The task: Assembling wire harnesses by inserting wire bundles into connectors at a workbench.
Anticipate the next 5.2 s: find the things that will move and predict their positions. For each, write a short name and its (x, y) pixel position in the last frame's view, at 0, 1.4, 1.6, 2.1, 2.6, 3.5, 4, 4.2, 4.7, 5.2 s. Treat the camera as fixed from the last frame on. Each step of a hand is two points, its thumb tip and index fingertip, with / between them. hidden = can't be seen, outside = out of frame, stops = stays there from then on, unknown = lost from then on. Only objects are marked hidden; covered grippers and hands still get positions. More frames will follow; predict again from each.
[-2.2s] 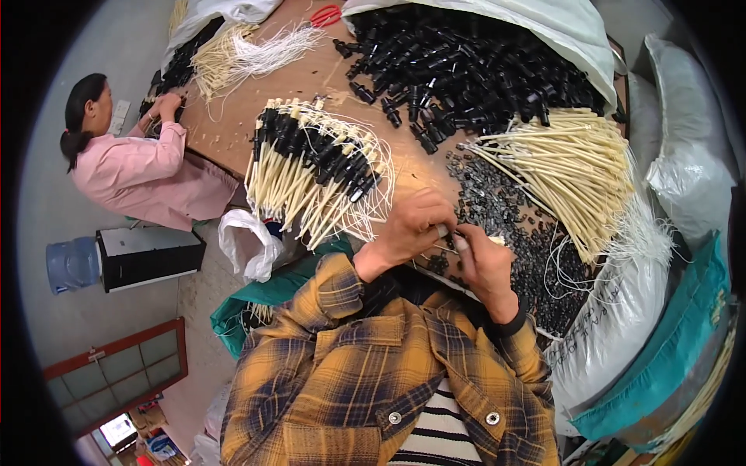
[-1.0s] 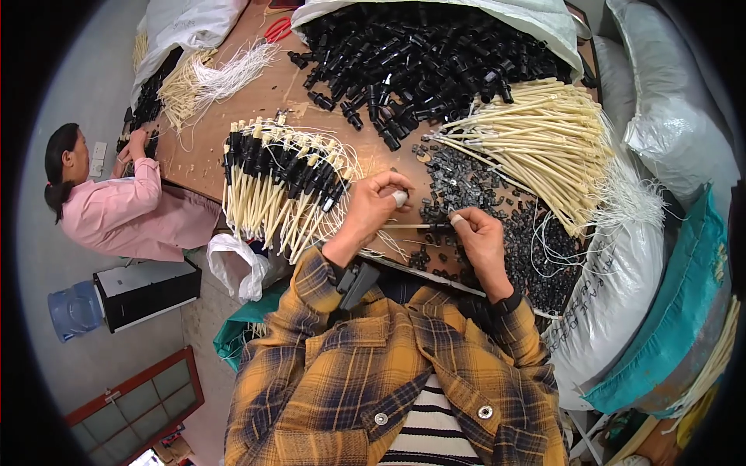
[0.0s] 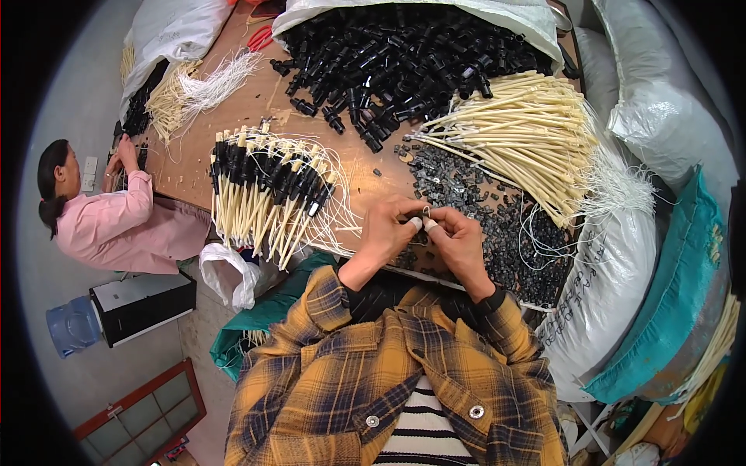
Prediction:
cream sleeved wire bundle: (417, 224) (415, 222) (407, 222) (359, 205) hidden hidden hidden hidden hidden hidden
black plastic connector: (423, 224) (413, 222) (407, 221) (365, 203) hidden hidden hidden hidden hidden hidden
cream sleeved wire bundle: hidden hidden hidden hidden (473, 158) (423, 217) (362, 186) (396, 199) (397, 211) (399, 219)
black plastic connector: hidden hidden hidden hidden (369, 142) (397, 203) (365, 184) (397, 198) (401, 209) (409, 218)
left hand: (415, 222)/(424, 205) (404, 227)/(412, 215) (402, 227)/(409, 217) (350, 204)/(359, 195) (356, 150)/(368, 135) (391, 196)/(404, 195) (371, 202)/(373, 193) (412, 212)/(414, 202) (384, 219)/(404, 199) (401, 221)/(411, 202)
right hand: (427, 222)/(423, 218) (446, 239)/(426, 218) (432, 231)/(418, 216) (407, 210)/(405, 195) (505, 187)/(510, 187) (446, 226)/(445, 201) (526, 214)/(520, 224) (416, 227)/(419, 217) (423, 216)/(422, 208) (418, 224)/(417, 219)

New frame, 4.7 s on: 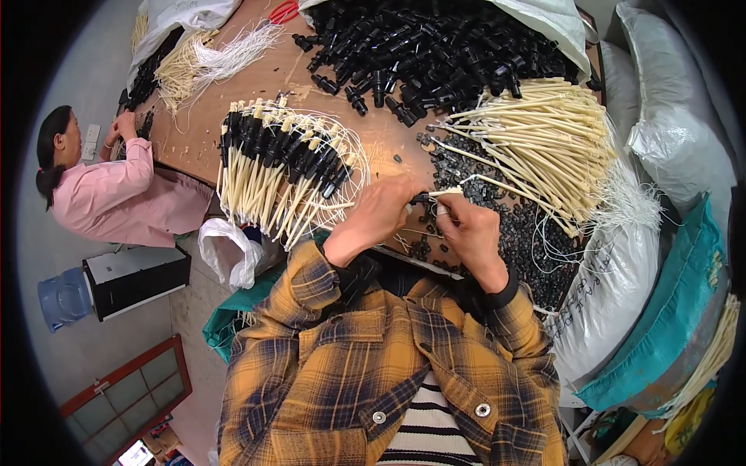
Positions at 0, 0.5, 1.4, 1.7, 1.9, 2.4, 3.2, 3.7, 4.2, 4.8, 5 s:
cream sleeved wire bundle: (415, 199) (417, 208) (416, 211) (419, 208) (421, 206) (427, 200) (422, 210) (372, 208) (240, 171) hidden hidden
black plastic connector: (418, 198) (427, 208) (442, 214) (440, 210) (438, 208) (435, 202) (435, 210) (429, 220) (247, 137) hidden hidden
cream sleeved wire bundle: (507, 189) (507, 189) (507, 189) (507, 189) (507, 189) (507, 189) (507, 189) (507, 189) (507, 189) (492, 194) (489, 177)
left hand: (400, 206)/(422, 188) (419, 210)/(431, 191) (393, 160)/(407, 149) (444, 210)/(457, 200) (437, 208)/(454, 202) (429, 196)/(436, 191) (428, 215)/(440, 201) (416, 214)/(417, 210) (260, 150)/(248, 134) (396, 120)/(408, 115) (395, 125)/(406, 121)
right hand: (441, 207)/(441, 199) (436, 215)/(435, 209) (456, 207)/(454, 207) (453, 204)/(449, 203) (451, 207)/(448, 205) (443, 211)/(449, 203) (462, 225)/(449, 203) (433, 219)/(438, 208) (423, 208)/(424, 195) (527, 206)/(529, 200) (511, 199)/(512, 191)

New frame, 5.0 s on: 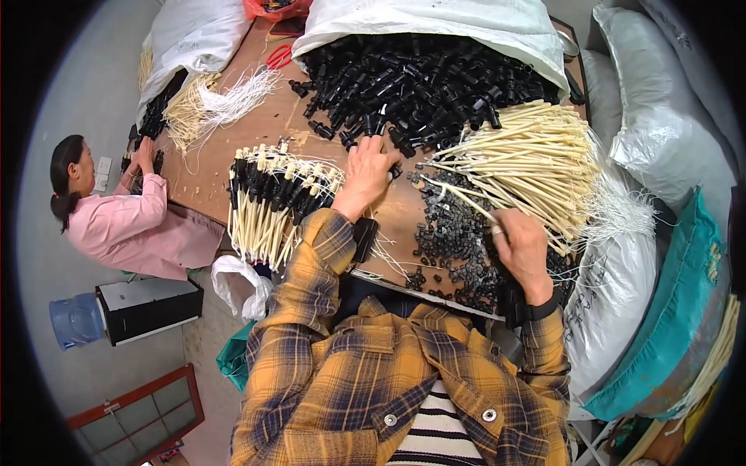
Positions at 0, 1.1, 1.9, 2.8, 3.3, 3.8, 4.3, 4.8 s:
cream sleeved wire bundle: (476, 206) (435, 236) (417, 229) (424, 248) (421, 242) (412, 231) (434, 229) (429, 233)
black plastic connector: (393, 170) (433, 236) (423, 228) (429, 250) (443, 243) (442, 237) stops
left hand: (386, 165)/(396, 159) (420, 237)/(434, 227) (408, 234)/(423, 218) (422, 245)/(427, 237) (398, 179)/(402, 170) (455, 239)/(468, 230) (436, 235)/(441, 225) (430, 229)/(432, 224)
right hand: (497, 226)/(498, 218) (466, 235)/(468, 230) (445, 235)/(446, 228) (432, 244)/(430, 238) (456, 238)/(454, 234) (456, 230)/(452, 226) (449, 233)/(451, 226) (446, 249)/(445, 240)

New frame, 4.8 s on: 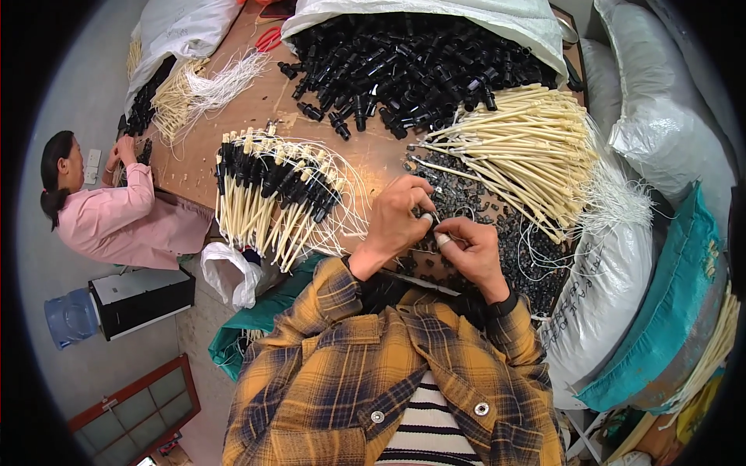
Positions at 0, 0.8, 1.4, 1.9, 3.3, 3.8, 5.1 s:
cream sleeved wire bundle: (422, 217) (404, 202) (384, 215) (252, 193) hidden hidden hidden
black plastic connector: (430, 219) (434, 217) (427, 235) (260, 165) hidden hidden hidden
cream sleeved wire bundle: hidden hidden hidden hidden (442, 189) (448, 196) (405, 207)
black plastic connector: hidden hidden hidden hidden (393, 172) (403, 188) (406, 206)
left hand: (423, 212)/(425, 208) (430, 213)/(440, 194) (417, 226)/(427, 221) (276, 174)/(264, 148) (381, 178)/(391, 158) (397, 195)/(416, 175) (413, 216)/(419, 204)
right hand: (440, 233)/(439, 225) (447, 220)/(447, 215) (435, 236)/(441, 232) (420, 231)/(421, 212) (460, 208)/(458, 196) (465, 213)/(461, 200) (427, 233)/(429, 220)

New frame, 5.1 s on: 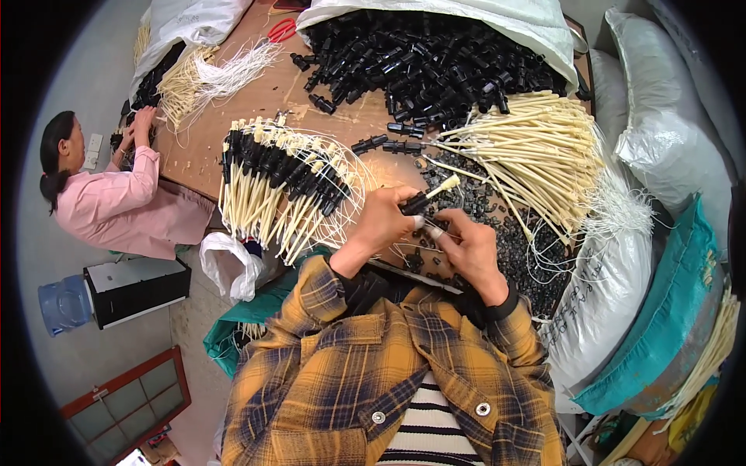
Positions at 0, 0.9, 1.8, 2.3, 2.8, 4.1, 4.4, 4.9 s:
cream sleeved wire bundle: (413, 205) (421, 221) (419, 235) (417, 238) (421, 238) (419, 228) (383, 228) (314, 192)
black plastic connector: (414, 204) (423, 221) (439, 233) (438, 236) (441, 235) (428, 227) (429, 230) (326, 170)
left hand: (421, 214)/(427, 202) (417, 230)/(436, 206) (405, 204)/(416, 187) (391, 187)/(401, 170) (405, 200)/(420, 191) (428, 235)/(438, 219) (416, 230)/(425, 217) (345, 169)/(344, 141)
right hand: (434, 232)/(437, 219) (437, 229)/(437, 220) (451, 225)/(450, 225) (451, 227)/(451, 229) (454, 227)/(453, 227) (457, 243)/(447, 226) (437, 229)/(442, 223) (473, 212)/(480, 204)

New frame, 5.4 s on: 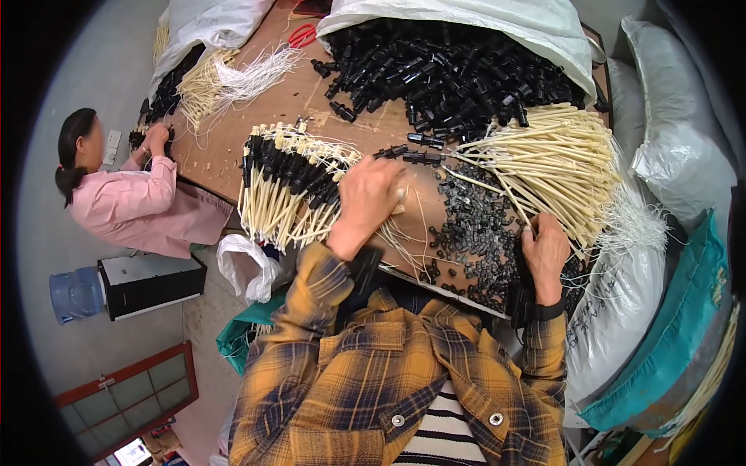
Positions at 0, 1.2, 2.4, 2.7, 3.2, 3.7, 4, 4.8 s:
cream sleeved wire bundle: (513, 200) (489, 195) (462, 244) (465, 242) (403, 194) (432, 213) (430, 224) (443, 241)
black plastic connector: (423, 158) (428, 161) (423, 232) (414, 218) (399, 197) (430, 215) (431, 225) (448, 242)
left hand: (397, 189)/(403, 169) (415, 169)/(425, 147) (418, 242)/(444, 226) (441, 253)/(458, 232) (407, 209)/(405, 196) (428, 227)/(437, 211) (421, 232)/(437, 214) (434, 241)/(439, 236)
right hand: (529, 227)/(536, 227) (512, 220)/(513, 209) (482, 252)/(483, 247) (468, 232)/(470, 209) (545, 221)/(528, 226) (456, 242)/(456, 229) (463, 237)/(462, 225) (448, 246)/(448, 237)

